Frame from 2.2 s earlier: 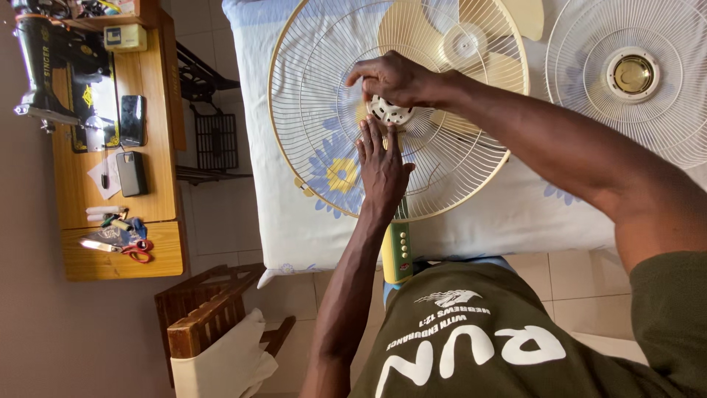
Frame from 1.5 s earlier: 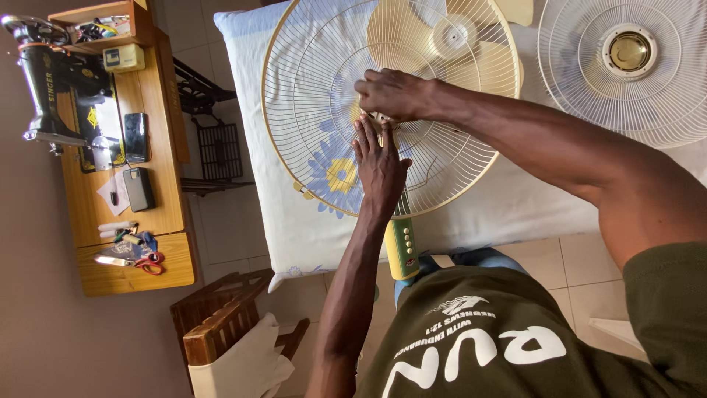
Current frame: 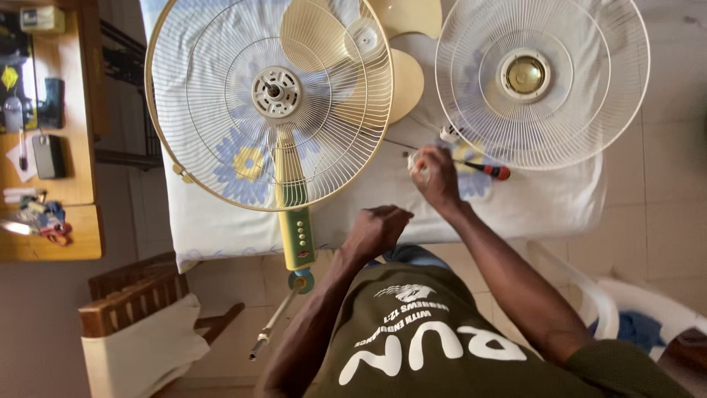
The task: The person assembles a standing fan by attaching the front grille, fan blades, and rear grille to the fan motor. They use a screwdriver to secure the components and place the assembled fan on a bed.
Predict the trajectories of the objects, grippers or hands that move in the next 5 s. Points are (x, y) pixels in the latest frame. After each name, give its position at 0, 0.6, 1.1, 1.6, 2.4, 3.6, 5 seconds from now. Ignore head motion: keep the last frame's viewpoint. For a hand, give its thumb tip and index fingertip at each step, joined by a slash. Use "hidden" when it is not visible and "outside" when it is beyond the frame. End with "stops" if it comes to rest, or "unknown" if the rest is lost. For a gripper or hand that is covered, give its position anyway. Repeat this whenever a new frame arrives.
white wire rear grille with slotted hub: (276, 93) (276, 93) (272, 86) (270, 99) (277, 76) (275, 59) (276, 70)
cream plastic rim ring: (268, 86) (268, 86) (272, 83) (267, 94) (274, 68) (267, 41) (263, 58)
left hand: (407, 221)/(411, 216) (256, 230)/(259, 231) (239, 183)/(223, 165) (216, 181)/(215, 180) (174, 110)/(159, 115) (326, 103)/(321, 70) (238, 172)/(232, 170)
right hand: (414, 169)/(421, 166) (414, 125)/(409, 119) (382, 145)/(385, 118) (398, 120)/(404, 114) (394, 42)/(409, 32) (391, 60)/(400, 52) (268, 162)/(239, 126)

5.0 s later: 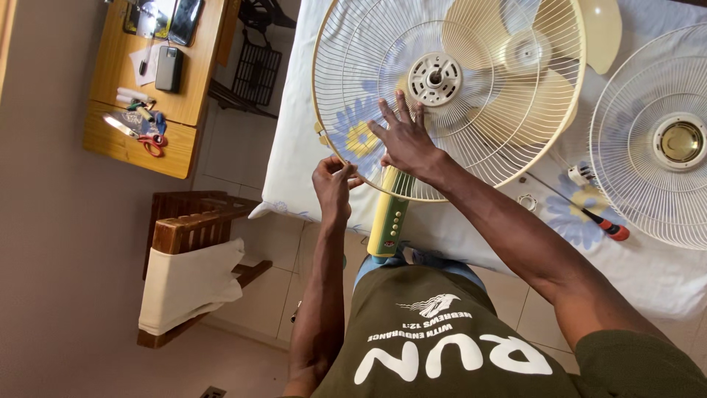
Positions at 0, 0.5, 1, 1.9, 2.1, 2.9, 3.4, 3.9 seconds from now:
white wire rear grille with slotted hub: (434, 80) (435, 87) (437, 85) (441, 85) (440, 85) (434, 59) stops
cream plastic rim ring: (449, 69) (447, 76) (450, 77) (455, 73) (459, 72) (465, 98) (544, 119) (690, 175)
left hand: (352, 164)/(345, 160) (351, 166)/(347, 164) (352, 162)/(350, 164) (326, 114)/(321, 111) (322, 113)/(319, 111) (339, 102)/(334, 118) (416, 110)/(410, 98) (567, 174)/(560, 155)
right hand: (382, 164)/(368, 121) (382, 168)/(370, 127) (383, 167)/(373, 125) (369, 139)/(361, 97) (369, 139)/(363, 98) (545, 157)/(605, 143) (614, 220)/(630, 214) outside

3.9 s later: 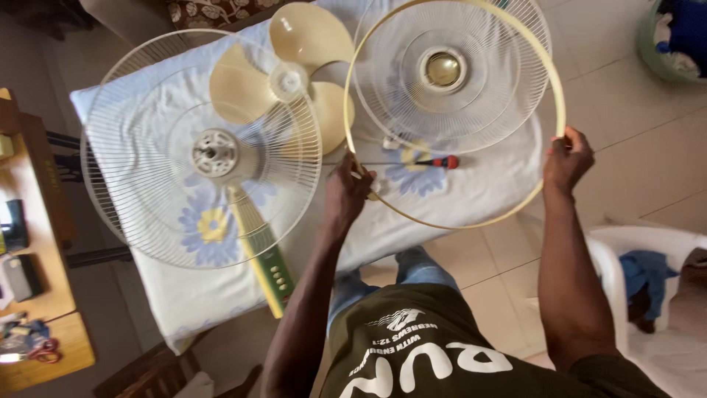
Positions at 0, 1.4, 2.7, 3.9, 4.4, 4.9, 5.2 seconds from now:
white wire rear grille with slotted hub: (214, 153) (214, 153) (244, 94) (178, 131) (178, 116) (123, 104) (63, 108)
cream plastic rim ring: (454, 112) (422, 84) stops
green and cream fan motor body: (252, 234) (252, 234) (246, 240) (185, 292) (175, 271) stops
left hand: (372, 172)/(358, 161) (274, 267)/(237, 276) (258, 191)/(245, 190) (196, 256)/(190, 259) (207, 223)/(221, 214) (177, 199)/(158, 186) (135, 197)/(108, 194)
right hand: (559, 138)/(560, 128) (365, 191)/(362, 174) (328, 184)/(324, 150) (254, 179)/(251, 150) (251, 178)/(251, 148) (253, 137)/(244, 135) (251, 98)/(251, 95)

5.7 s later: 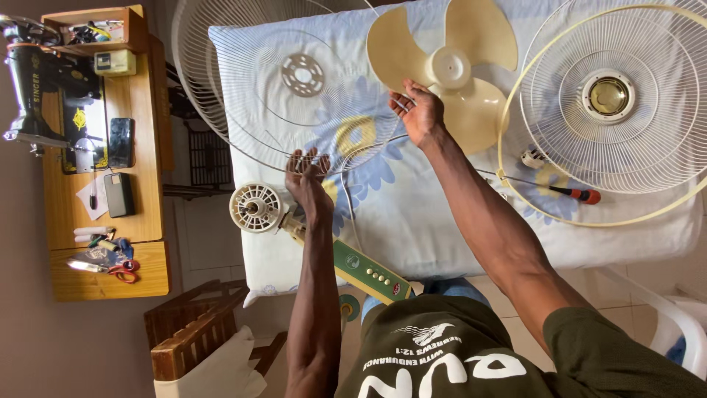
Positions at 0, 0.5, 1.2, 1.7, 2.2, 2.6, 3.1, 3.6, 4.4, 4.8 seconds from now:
white wire rear grille with slotted hub: (302, 75) (311, 98) stops
green and cream fan motor body: (338, 254) (338, 254) (309, 273) (297, 265) (343, 256) (348, 243) (372, 234) stops
white plastic lock nut: (481, 203) (481, 203) (481, 203) (481, 203) (481, 203) (481, 203) (481, 203) (476, 202) (469, 201) (458, 198)
left hand: (315, 163)/(297, 150) (323, 178)/(309, 173) (292, 234)/(275, 230) (281, 227)/(272, 226) (327, 235)/(311, 229) (332, 236)/(312, 233) (446, 241)/(440, 234) (489, 207)/(483, 198) (475, 215)/(472, 199) (459, 182)/(461, 173)
right hand: (410, 85)/(405, 79) (407, 139)/(409, 122) (346, 275)/(354, 236) (333, 284)/(322, 236) (388, 269)/(363, 229) (389, 262)/(381, 225) (536, 228)/(536, 213) (567, 243)/(561, 239) (565, 236)/(565, 221) (528, 187)/(528, 168)

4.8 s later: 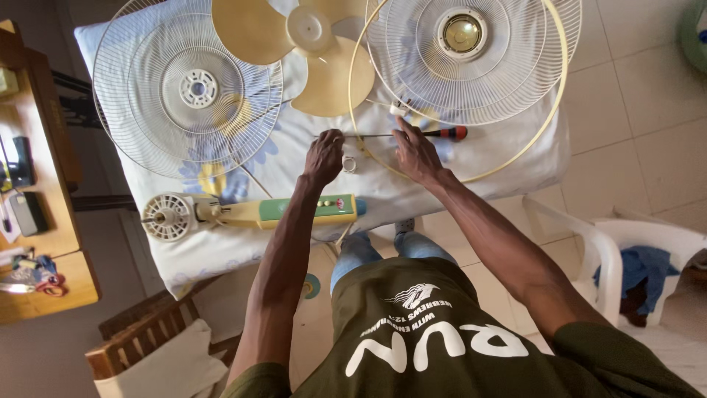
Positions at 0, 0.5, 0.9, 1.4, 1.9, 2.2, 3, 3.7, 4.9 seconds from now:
white wire rear grille with slotted hub: (198, 88) (198, 88) (198, 88) (198, 88) (198, 88) (198, 88) (199, 83) (129, 108) (315, 83)
green and cream fan motor body: (256, 212) (256, 212) (249, 221) (244, 226) (241, 230) (248, 227) (267, 213) (268, 204) (275, 227)
red and black screwdriver: (424, 134) (370, 147) (347, 171) stops
left hand: (341, 152)/(342, 143) (310, 176)/(303, 170) (295, 222)/(289, 210) (161, 237)/(109, 256) (179, 227)/(120, 240) (180, 230)/(126, 247) (204, 230)/(176, 222) (195, 226)/(175, 218) (289, 203)/(271, 170)
right hand: (400, 148)/(396, 130) (390, 130)/(386, 123) (342, 193)/(346, 173) (306, 244)/(289, 204) (306, 244)/(287, 207) (294, 222)/(297, 198) (255, 142)/(251, 147) (223, 151)/(218, 156) (416, 165)/(407, 119)

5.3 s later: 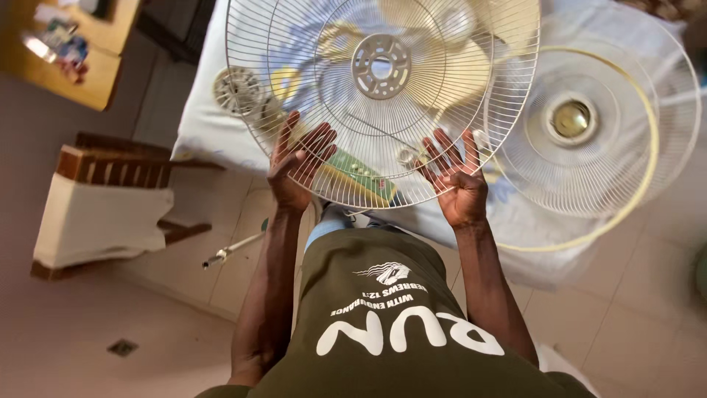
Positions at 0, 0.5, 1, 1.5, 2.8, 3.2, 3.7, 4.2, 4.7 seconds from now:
white wire rear grille with slotted hub: (381, 66) (190, 96) (148, 99) (155, 99) (151, 104) (158, 106) (181, 102) (181, 105) (192, 100)
left hand: (302, 155)/(296, 115) (202, 209)/(181, 183) (192, 212)/(165, 174) (194, 204)/(171, 173) (204, 203)/(177, 180) (210, 203)/(194, 185) (236, 154)/(208, 126) (254, 155)/(223, 116) (259, 151)/(212, 108)
right hand: (448, 179)/(464, 126) (327, 144)/(316, 102) (308, 128)/(297, 93) (309, 127)/(296, 96) (308, 102)/(289, 79) (305, 108)/(288, 86) (312, 112)/(299, 83) (308, 112)/(310, 85) (349, 166)/(347, 162)

